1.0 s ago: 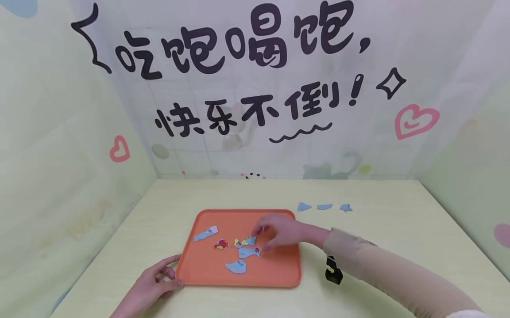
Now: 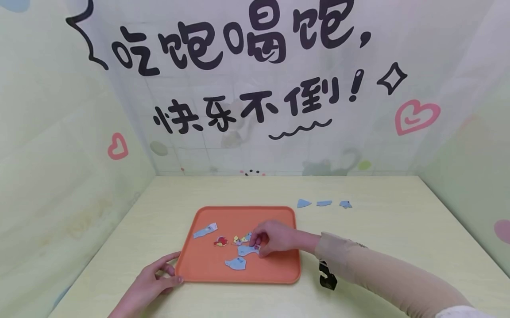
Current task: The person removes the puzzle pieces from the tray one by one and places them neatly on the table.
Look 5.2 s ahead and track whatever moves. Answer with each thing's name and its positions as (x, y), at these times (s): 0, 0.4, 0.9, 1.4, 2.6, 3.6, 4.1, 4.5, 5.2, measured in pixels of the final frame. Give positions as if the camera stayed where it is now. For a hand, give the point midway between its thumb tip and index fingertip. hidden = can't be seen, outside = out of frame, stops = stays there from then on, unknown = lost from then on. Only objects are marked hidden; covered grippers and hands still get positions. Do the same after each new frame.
blue puzzle piece with a purple spot: (249, 250) (248, 251) (250, 251) (252, 246) (276, 205) (310, 183) (334, 181) (345, 181) (361, 190)
right hand: (245, 250) (246, 250) (247, 250) (250, 245) (273, 205) (306, 185) (329, 184) (341, 184) (356, 193)

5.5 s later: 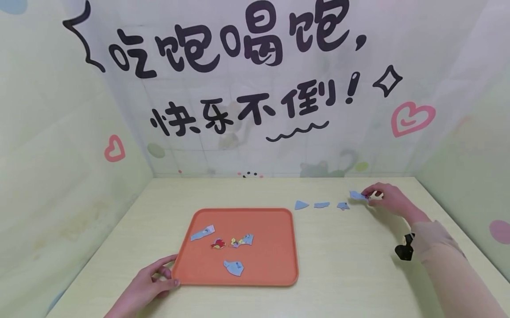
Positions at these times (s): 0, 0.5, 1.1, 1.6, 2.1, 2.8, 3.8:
blue puzzle piece with a purple spot: (359, 196) (363, 203) stops

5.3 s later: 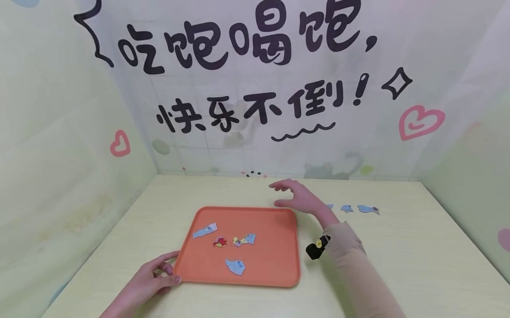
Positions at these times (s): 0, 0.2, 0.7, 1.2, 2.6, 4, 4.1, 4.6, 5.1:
blue and yellow puzzle piece: (245, 240) (245, 240) (245, 240) (244, 240) (254, 221) (302, 223) (305, 224) (309, 229) (308, 233)
right hand: (264, 195) (250, 199) (236, 219) (238, 239) (248, 223) (294, 225) (296, 226) (302, 232) (301, 235)

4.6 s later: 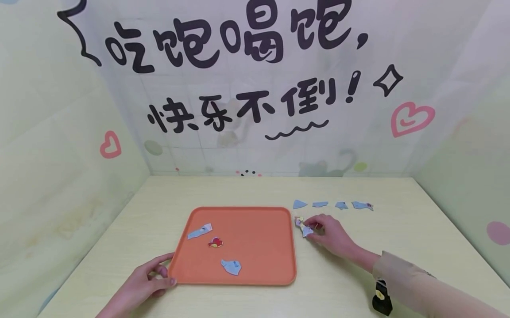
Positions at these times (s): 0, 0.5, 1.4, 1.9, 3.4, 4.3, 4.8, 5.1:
right hand: (297, 230) (296, 234) (296, 234) (296, 236) (259, 229) (225, 248) (220, 260) (221, 264)

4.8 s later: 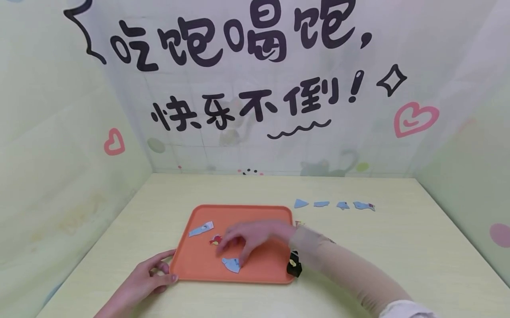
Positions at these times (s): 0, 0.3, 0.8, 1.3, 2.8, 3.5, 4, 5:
wide light blue puzzle piece: (233, 264) (232, 264) (233, 265) (229, 259) (275, 209) (299, 204) (312, 206) (324, 225)
right hand: (221, 258) (222, 261) (223, 261) (221, 255) (266, 206) (289, 201) (302, 204) (314, 222)

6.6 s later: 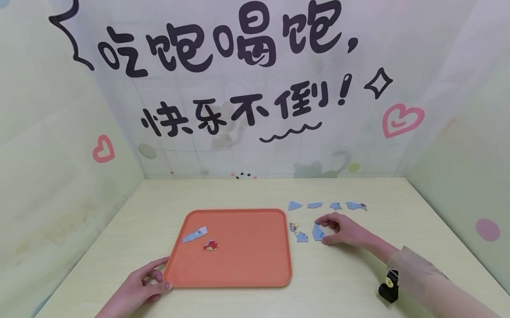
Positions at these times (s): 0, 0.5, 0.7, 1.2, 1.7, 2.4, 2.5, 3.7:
right hand: (310, 230) (310, 231) (310, 230) (310, 232) (304, 226) (267, 214) (258, 214) unknown

